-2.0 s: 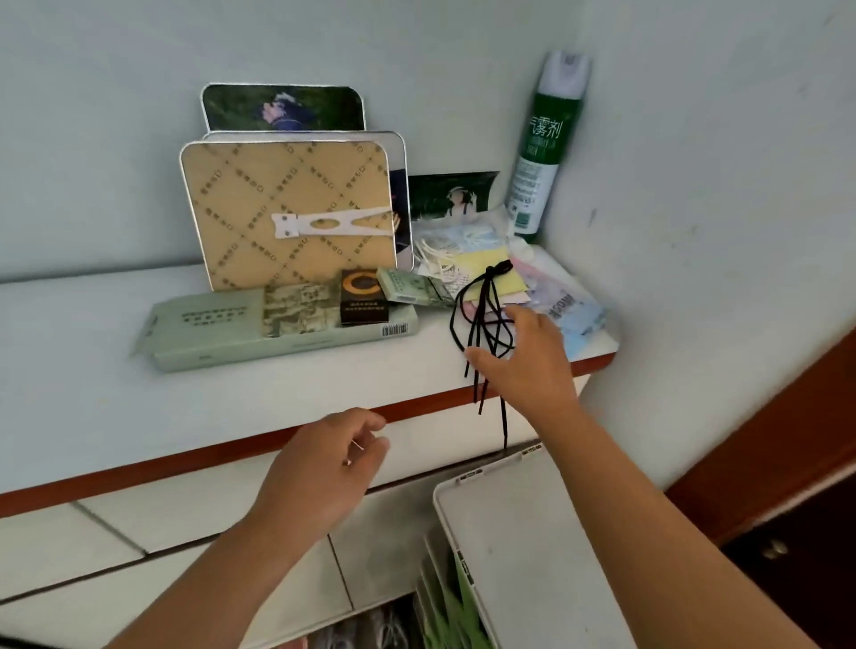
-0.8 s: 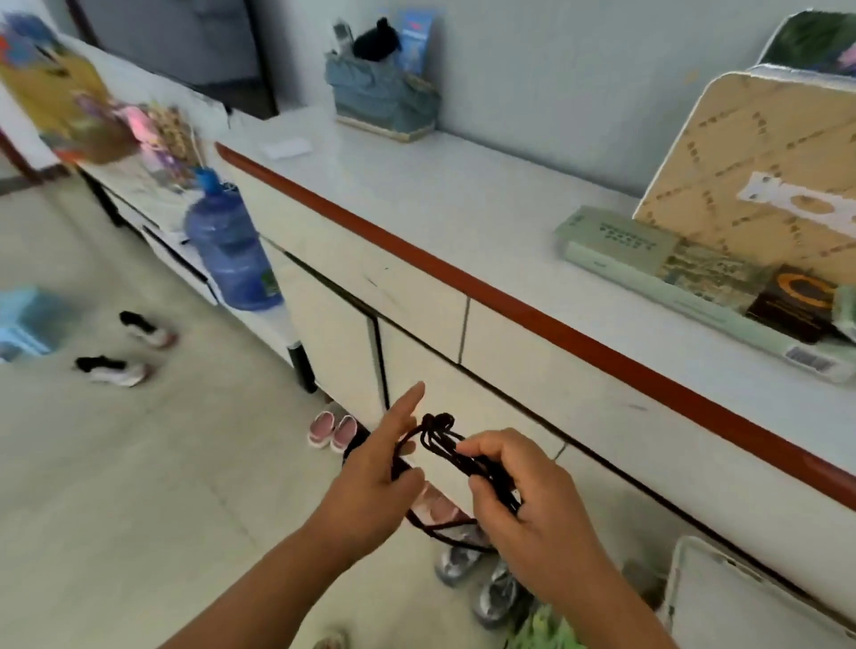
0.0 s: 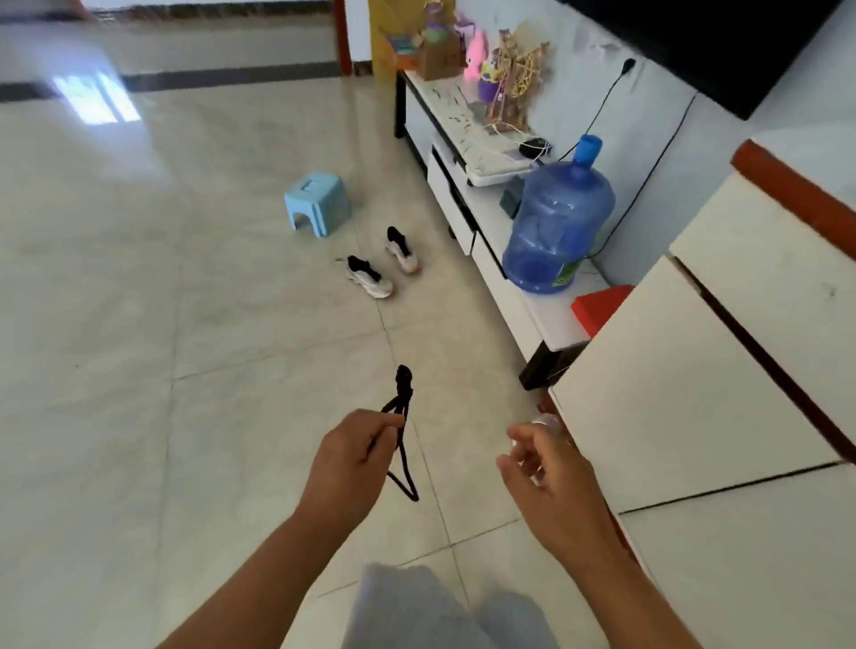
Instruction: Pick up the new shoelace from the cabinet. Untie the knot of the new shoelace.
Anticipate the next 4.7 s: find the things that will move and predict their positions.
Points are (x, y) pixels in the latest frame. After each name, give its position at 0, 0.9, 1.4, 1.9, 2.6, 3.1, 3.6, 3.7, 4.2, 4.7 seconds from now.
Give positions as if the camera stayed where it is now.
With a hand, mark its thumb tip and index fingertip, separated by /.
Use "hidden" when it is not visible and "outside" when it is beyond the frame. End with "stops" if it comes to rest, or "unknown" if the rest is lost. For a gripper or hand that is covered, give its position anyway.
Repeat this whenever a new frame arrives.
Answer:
black shoelace: (403, 422) (265, 155) (249, 71) (300, 25) (383, 18) (348, 40) (371, 108) (376, 132) (390, 220) (381, 231)
left hand: (390, 431)/(410, 430) (277, 194)/(281, 179) (254, 99)/(260, 92) (300, 50)/(308, 46) (375, 31)/(380, 35) (356, 47)/(354, 49) (371, 114)/(368, 116) (378, 137)/(381, 138) (396, 218)/(393, 216) (383, 225)/(384, 226)
right hand: (498, 459)/(500, 438) (359, 203)/(364, 204) (312, 113)/(314, 116) (341, 72)/(343, 73) (374, 54)/(374, 52) (325, 73)/(327, 74) (351, 132)/(353, 134) (362, 150)/(364, 152) (390, 225)/(394, 228) (381, 232)/(382, 231)

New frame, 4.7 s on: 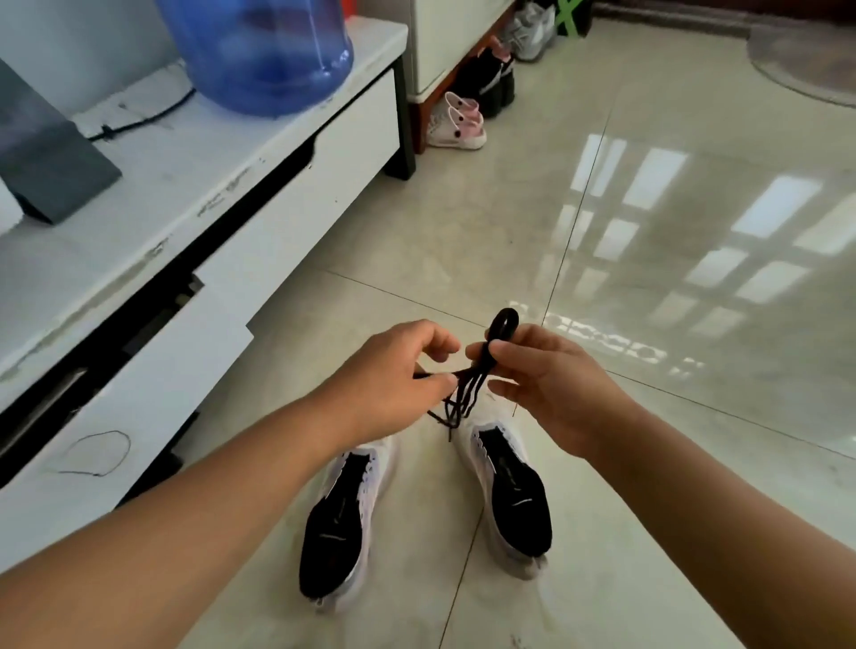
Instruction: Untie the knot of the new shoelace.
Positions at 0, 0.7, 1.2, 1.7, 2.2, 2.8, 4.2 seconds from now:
black shoelace: (479, 368) (541, 356) (529, 309) (547, 341) (552, 367) (544, 323) (538, 306)
left hand: (460, 371)/(468, 348) (529, 304)/(532, 327) (517, 267)/(536, 250) (533, 298)/(550, 294) (530, 316)/(530, 322) (521, 276)/(536, 275) (549, 295)/(549, 281)
right hand: (488, 349)/(488, 341) (543, 346)/(543, 295) (539, 285)/(528, 280) (543, 305)/(531, 312) (551, 327)/(536, 304) (570, 315)/(552, 341) (545, 291)/(519, 270)

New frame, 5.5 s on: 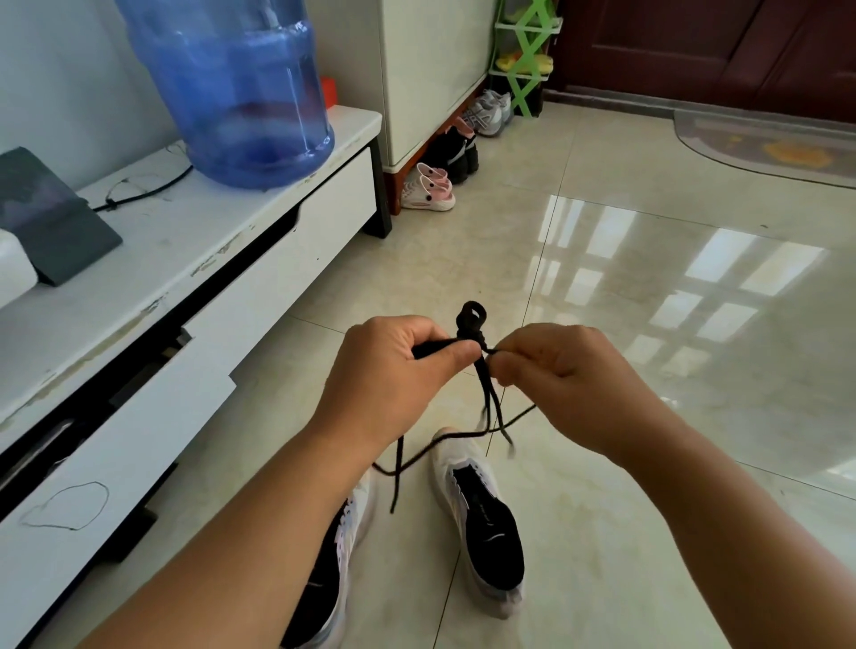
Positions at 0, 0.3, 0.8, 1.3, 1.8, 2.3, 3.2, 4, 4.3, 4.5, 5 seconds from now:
black shoelace: (477, 364) (470, 355) (467, 342) (476, 358) (471, 348) (453, 365) (477, 358) (466, 374) (481, 392) (497, 395) (464, 384)
left hand: (479, 341)/(460, 365) (473, 330)/(470, 345) (466, 326)/(479, 329) (461, 344)/(477, 351) (463, 335)/(465, 353) (449, 341)/(414, 375) (480, 336)/(469, 359) (461, 346)/(459, 355) (473, 347)/(448, 389) (482, 353)/(453, 397) (466, 349)/(464, 335)
right hand: (494, 356)/(487, 380) (486, 367)/(464, 350) (464, 365)/(461, 351) (461, 380)/(465, 375) (491, 346)/(473, 368) (483, 330)/(513, 367) (480, 345)/(484, 340) (465, 349)/(468, 346) (487, 357)/(484, 356) (496, 349)/(493, 344) (466, 352)/(452, 321)

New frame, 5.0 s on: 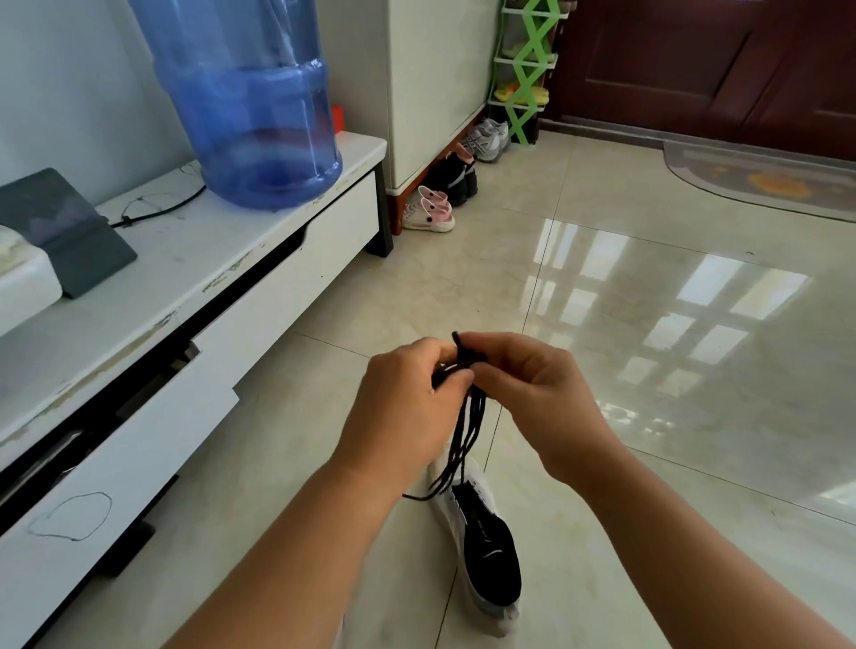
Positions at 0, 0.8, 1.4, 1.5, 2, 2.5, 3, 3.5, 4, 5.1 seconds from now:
black shoelace: (468, 399) (481, 362) (473, 397) (464, 375) (403, 398) (429, 334) (454, 423) (450, 422) (410, 453) (411, 464)
black shoelace: hidden hidden hidden hidden (434, 487) (406, 526) (392, 641) stops
left hand: (470, 366)/(468, 353) (474, 370)/(478, 364) (460, 369)/(464, 362) (439, 356)/(443, 354) (261, 359)/(267, 340) (349, 393)/(346, 378) (440, 422)/(454, 422) (445, 422)/(447, 429) (435, 428)/(437, 447) (427, 459)/(436, 472)
right hand: (470, 369)/(458, 340) (499, 354)/(498, 363) (461, 403)/(447, 349) (474, 387)/(466, 380) (515, 459)/(503, 448) (503, 392)/(486, 405) (485, 417)/(482, 383) (461, 419)/(454, 423) (436, 465)/(415, 436) (419, 436)/(414, 436)

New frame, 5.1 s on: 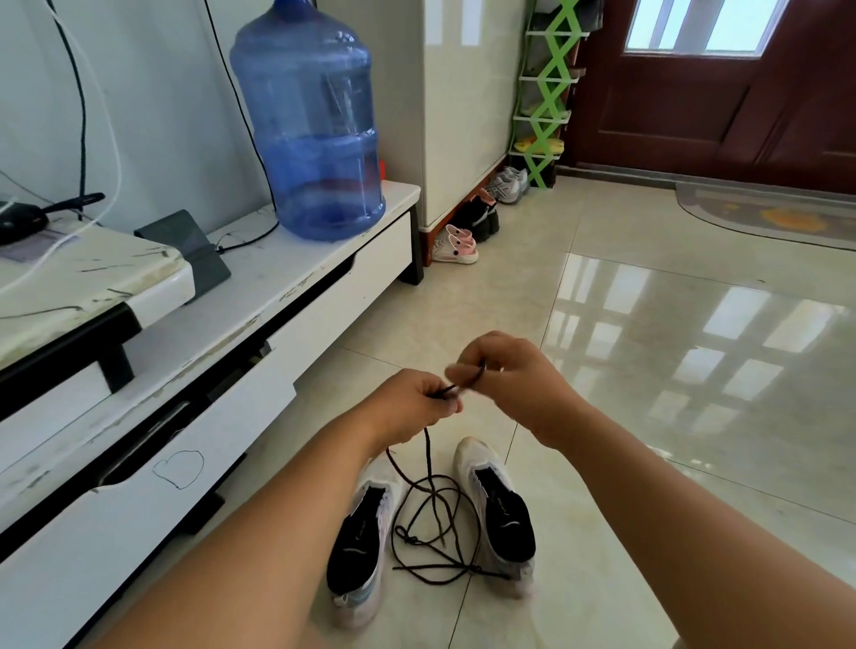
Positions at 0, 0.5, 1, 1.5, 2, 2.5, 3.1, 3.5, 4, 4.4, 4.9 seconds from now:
black shoelace: (444, 395) (437, 365) (413, 432) (433, 384) (404, 412) (410, 414) (434, 388) (448, 405) (425, 451) (397, 500) (372, 517)
left hand: (455, 400)/(462, 408) (360, 378)/(355, 385) (437, 396)/(446, 408) (435, 385)/(440, 400) (413, 376)/(406, 386) (421, 390)/(425, 407) (388, 362)/(392, 377) (423, 391)/(432, 407) (348, 402)/(363, 418) (379, 425)/(376, 427) (351, 422)/(345, 423)
right hand: (450, 370)/(447, 366) (564, 352)/(552, 347) (438, 405)/(412, 364) (449, 387)/(438, 357) (411, 405)/(395, 398) (418, 392)/(407, 376) (471, 406)/(471, 381) (450, 383)/(449, 395) (482, 386)/(473, 374) (439, 416)/(422, 413) (426, 435)/(415, 437)

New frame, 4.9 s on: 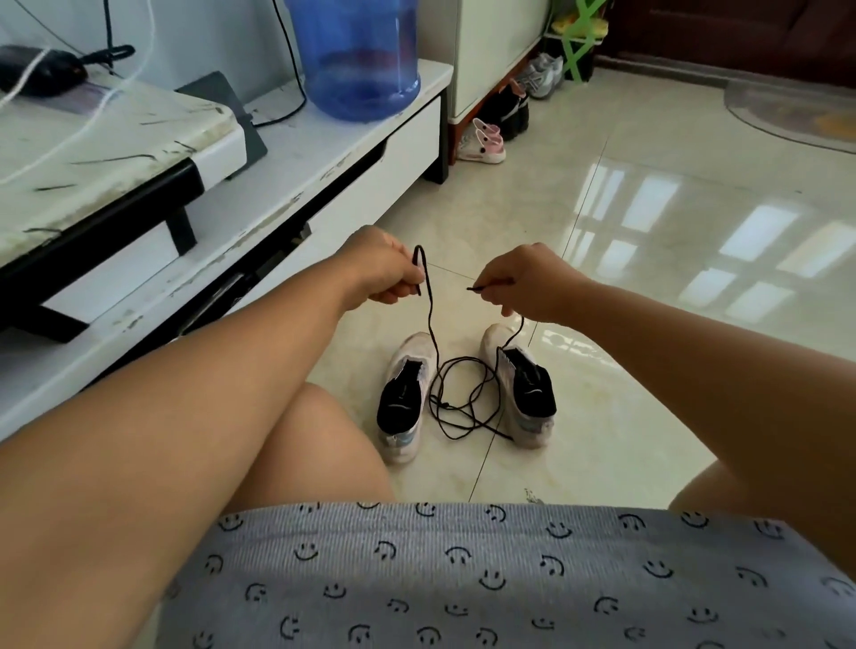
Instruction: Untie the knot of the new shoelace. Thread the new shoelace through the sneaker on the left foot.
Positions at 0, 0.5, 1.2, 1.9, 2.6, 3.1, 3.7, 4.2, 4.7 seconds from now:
black shoelace: (439, 355) (437, 369) (452, 335) (420, 313) (406, 327) (394, 333) (391, 340) (387, 342) (394, 338)
left hand: (419, 275)/(417, 273) (416, 264)/(413, 275) (426, 261)/(420, 267) (405, 343)/(406, 344) (402, 359)/(399, 354) (405, 365)/(392, 361) (397, 366)/(397, 366) (397, 362)/(396, 365) (399, 358)/(394, 353)
right hand: (488, 289)/(477, 292) (481, 268)/(471, 274) (456, 271)/(449, 278) (418, 342)/(418, 344) (402, 353)/(409, 346) (397, 354)/(402, 354) (400, 355)/(405, 356) (396, 359)/(405, 358) (401, 349)/(406, 355)

